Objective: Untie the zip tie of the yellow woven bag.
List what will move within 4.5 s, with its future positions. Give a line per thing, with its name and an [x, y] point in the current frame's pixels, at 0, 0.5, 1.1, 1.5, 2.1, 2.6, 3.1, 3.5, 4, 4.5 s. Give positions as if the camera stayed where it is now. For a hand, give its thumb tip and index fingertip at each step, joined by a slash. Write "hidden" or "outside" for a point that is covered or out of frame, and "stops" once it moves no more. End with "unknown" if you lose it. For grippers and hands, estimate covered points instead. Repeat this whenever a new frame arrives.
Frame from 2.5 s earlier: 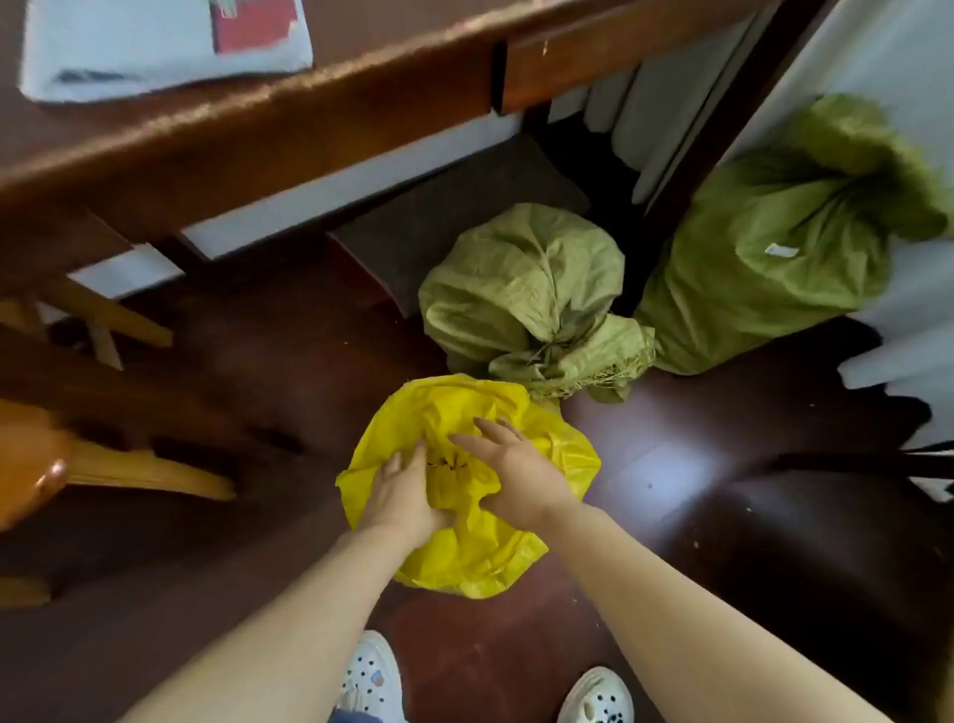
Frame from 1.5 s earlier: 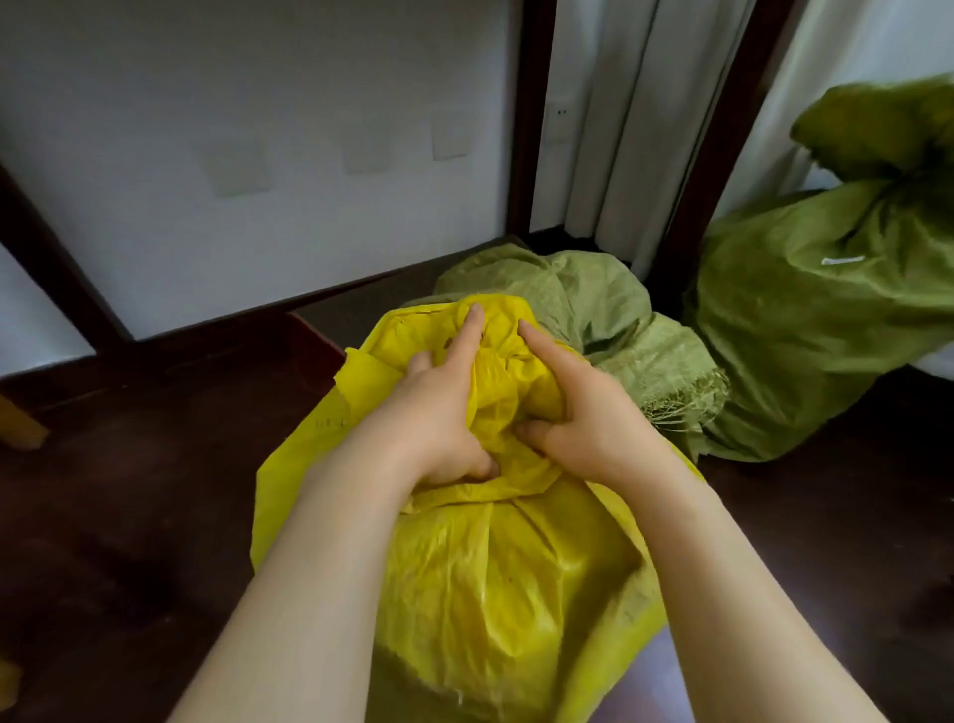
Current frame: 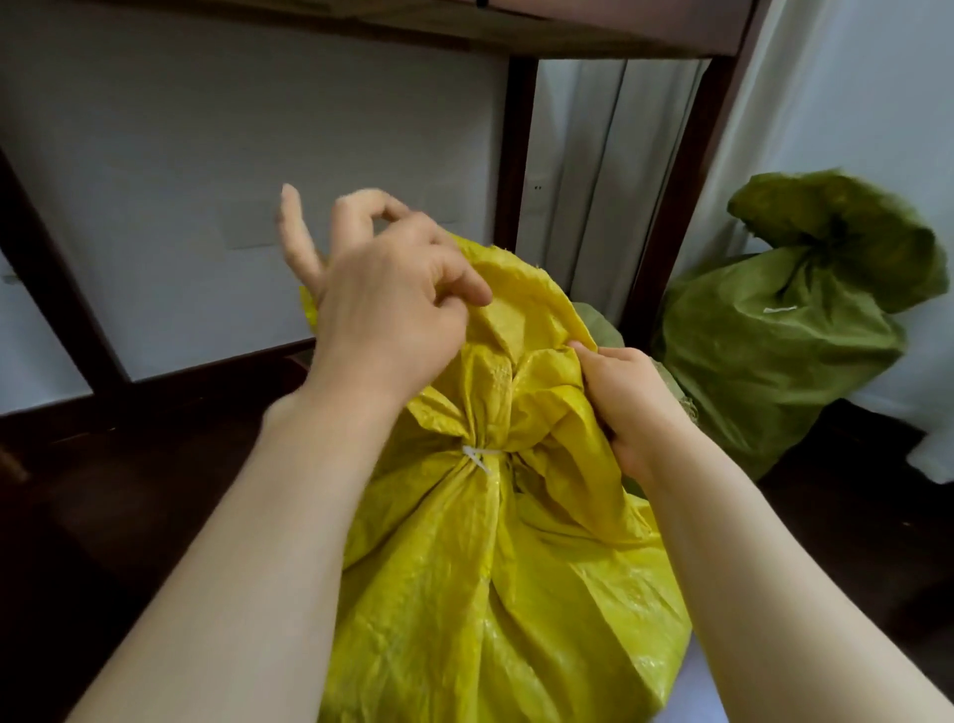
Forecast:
yellow woven bag: [499, 522] [517, 555] [501, 540] [547, 548] [524, 547] [542, 561] [524, 554] [529, 552] [537, 543] [538, 541]
white zip tie: [475, 456] [475, 456] [475, 456] [475, 456] [568, 405] [554, 424] [529, 401] [537, 400] hidden hidden
left hand: [474, 296]/[497, 290] [526, 518]/[529, 367] [478, 385]/[500, 394] [539, 413]/[571, 385] [552, 429]/[575, 366] [565, 437]/[570, 385] [538, 424]/[544, 377] [536, 417]/[525, 386] [550, 396]/[538, 416] [557, 397]/[558, 410]
right hand: [563, 342]/[547, 375] [541, 349]/[476, 305] [503, 406]/[503, 381] [605, 503]/[508, 357] [572, 413]/[606, 416] [571, 480]/[559, 362] [539, 452]/[536, 373] [538, 410]/[528, 372] [538, 436]/[532, 368] [564, 372]/[552, 381]

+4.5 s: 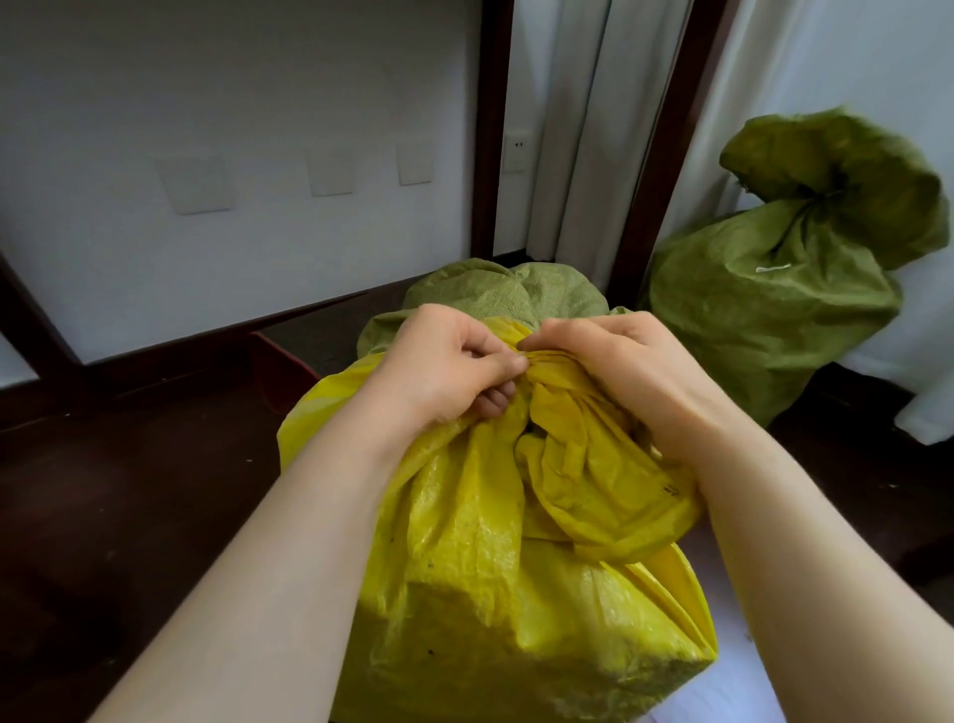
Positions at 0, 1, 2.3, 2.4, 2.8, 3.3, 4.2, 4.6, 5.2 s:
yellow woven bag: [499, 529] [500, 531] [506, 532] [502, 532] [505, 533] [502, 534] [506, 540] [506, 538] [480, 498]
white zip tie: hidden [519, 355] [518, 363] [520, 365] [531, 361] [520, 361] [588, 308] [618, 284] [676, 238]
left hand: [523, 366]/[523, 381] [525, 362]/[529, 370] [511, 380]/[525, 370] [511, 373]/[525, 370] [530, 377]/[523, 370] [524, 380]/[524, 370] [539, 417]/[540, 327] [549, 402]/[535, 350] [509, 313]/[536, 218]
right hand: [528, 336]/[515, 348] [530, 343]/[521, 343] [517, 387]/[534, 333] [531, 387]/[543, 336] [539, 351]/[530, 337] [528, 349]/[524, 337] [574, 312]/[572, 317] [656, 328]/[644, 333] [634, 277]/[624, 264]

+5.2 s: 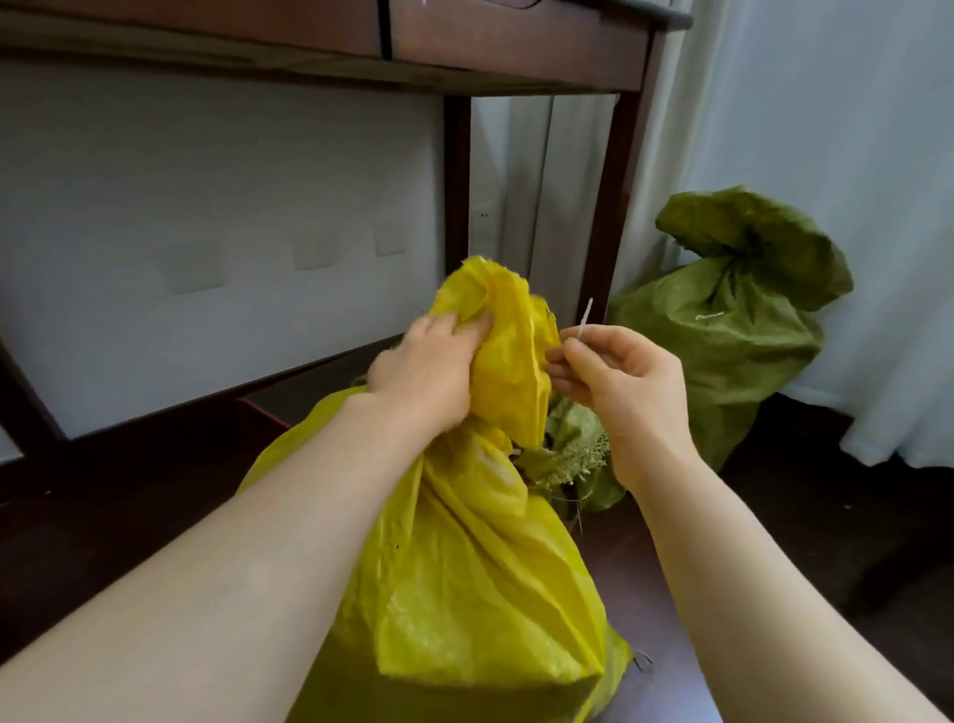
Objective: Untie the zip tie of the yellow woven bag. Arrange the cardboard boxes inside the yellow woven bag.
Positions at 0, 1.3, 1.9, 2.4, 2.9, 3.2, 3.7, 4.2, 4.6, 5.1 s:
yellow woven bag: [455, 537] hidden hidden [427, 371] [422, 533] [466, 557] [431, 565] [423, 578] [440, 577] [458, 507]
white zip tie: [584, 319] outside hidden hidden hidden hidden hidden hidden hidden hidden
left hand: [473, 374]/[491, 295] outside outside [526, 164]/[543, 170] [412, 360]/[390, 303] [426, 397]/[413, 387] [265, 432]/[194, 397] [362, 406]/[282, 342] [375, 369]/[396, 330] [249, 277]/[229, 310]
right hand: [569, 342]/[559, 333] outside outside [548, 143]/[535, 150] [461, 389]/[465, 392] [533, 425]/[539, 415] [612, 388]/[649, 384] [451, 488]/[404, 475] [436, 527]/[407, 479] [654, 355]/[646, 369]

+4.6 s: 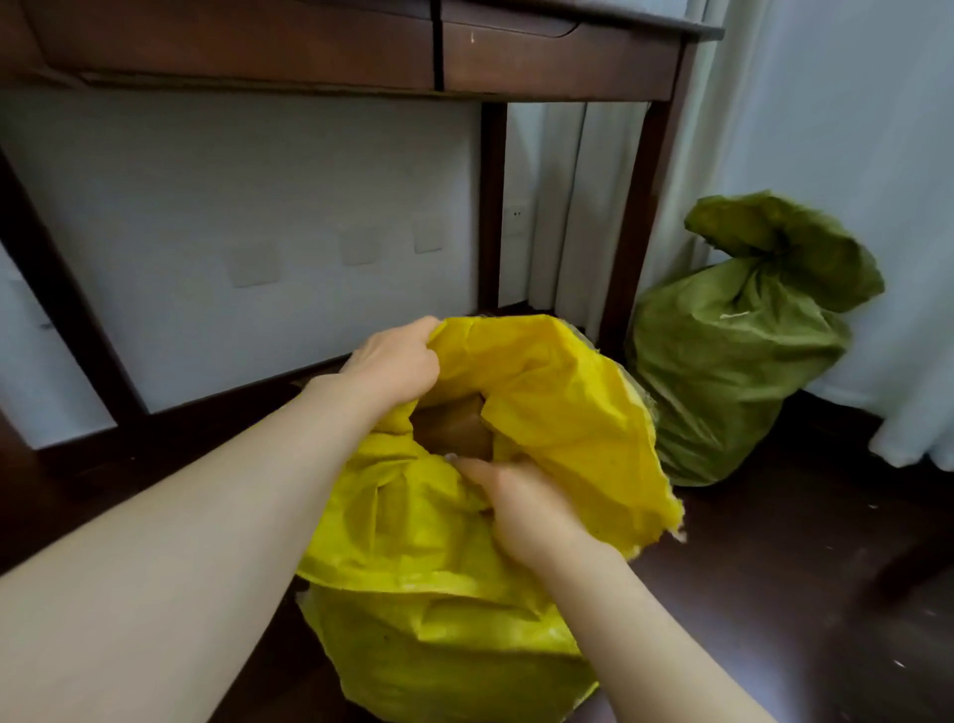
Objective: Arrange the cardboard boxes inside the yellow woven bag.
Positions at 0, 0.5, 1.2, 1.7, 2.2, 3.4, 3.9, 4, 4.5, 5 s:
yellow woven bag: [477, 529] [495, 470] [479, 483] [498, 499] [489, 507] [455, 553] [461, 597] [446, 583] [410, 587] [412, 577]
left hand: [426, 357]/[443, 325] [328, 280]/[309, 307] [349, 324]/[379, 303] [460, 329]/[427, 366] [399, 316]/[391, 351] [366, 333]/[260, 402] unknown
right hand: [474, 490]/[450, 451] [664, 351]/[658, 363] [458, 314]/[474, 328] [509, 412]/[553, 268] [584, 370]/[571, 363] [509, 421]/[498, 401] [494, 409]/[501, 450] [495, 395]/[494, 446] [465, 453]/[541, 451] [518, 418]/[511, 428]

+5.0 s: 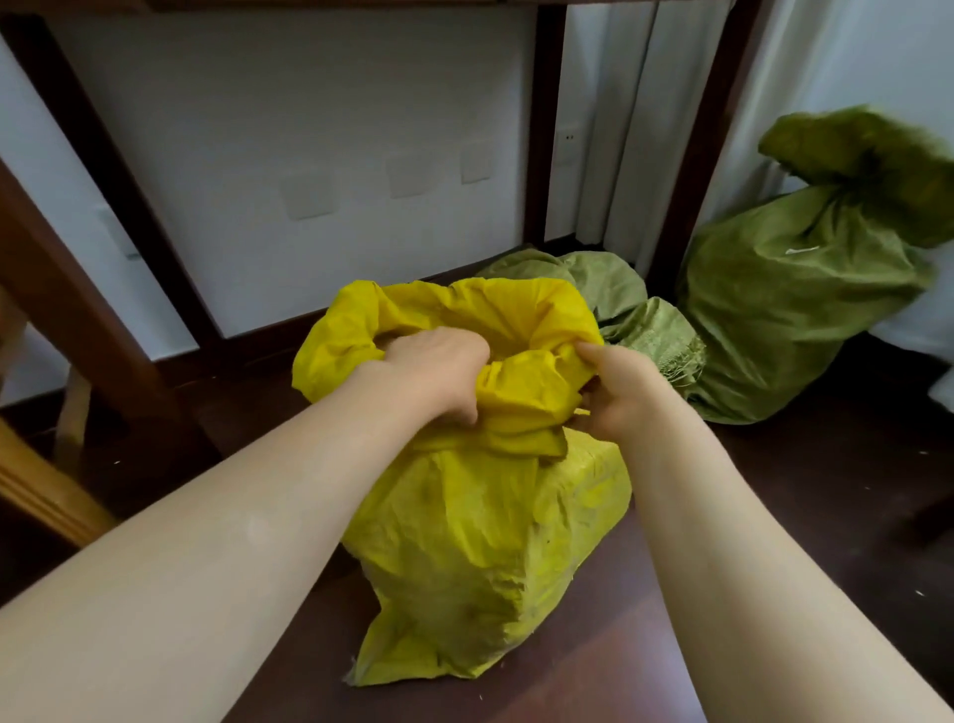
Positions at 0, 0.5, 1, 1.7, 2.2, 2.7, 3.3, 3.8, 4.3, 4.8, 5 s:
yellow woven bag: [470, 477] [484, 459] [487, 455] [503, 498] [489, 499] [480, 514] [470, 530] [493, 535] [517, 514] stops
left hand: [478, 417]/[476, 370] [440, 435]/[477, 378] [542, 327]/[583, 249] [589, 330]/[569, 352] [592, 300]/[571, 298] [557, 308]/[542, 332] [485, 330]/[465, 355] [519, 379]/[492, 329] [383, 386]/[407, 364] [371, 369]/[379, 388] [365, 345]/[377, 367]
right hand: [568, 345]/[559, 356] [617, 333]/[581, 339] [569, 317]/[534, 326] [581, 343]/[581, 312] [592, 328]/[586, 346] [533, 354]/[544, 306] [559, 343]/[563, 382] [540, 354]/[526, 338] [592, 357]/[601, 356] [569, 362]/[603, 369] [574, 344]/[589, 350]

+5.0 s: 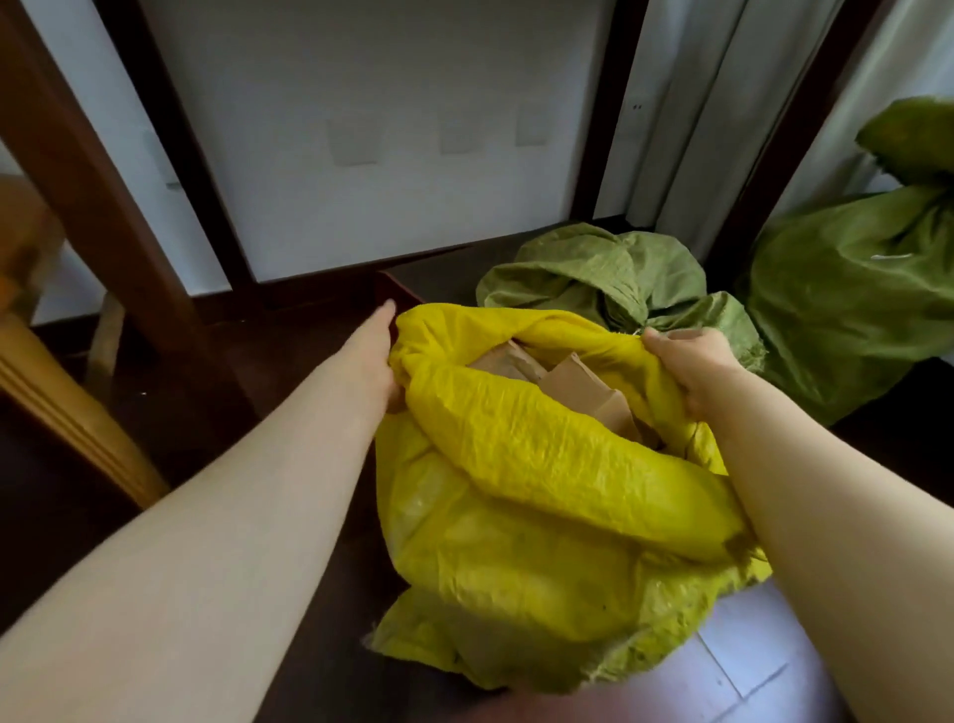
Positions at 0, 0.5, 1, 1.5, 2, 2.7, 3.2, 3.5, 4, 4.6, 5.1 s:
yellow woven bag: [552, 499] [545, 497] [541, 435] [545, 462] [547, 464] [540, 460] [540, 443] [510, 437] [509, 440] [513, 460] [525, 465]
left hand: [415, 303]/[422, 329] [444, 403]/[437, 411] [417, 322]/[437, 344] [590, 453]/[561, 392] [512, 382]/[528, 383] [474, 362]/[424, 363] [426, 389]/[437, 364] [382, 323]/[390, 352] [380, 338]/[356, 342] [375, 354]/[388, 286] [473, 307]/[461, 276]
right hand: [639, 330]/[651, 338] [598, 394]/[686, 359] [654, 378]/[674, 384] [612, 416]/[658, 417] [663, 350]/[646, 358] [679, 371]/[681, 358] [687, 373]/[687, 388] [650, 389]/[661, 408] [565, 320]/[596, 307] [597, 321]/[610, 317] [544, 288]/[548, 294]

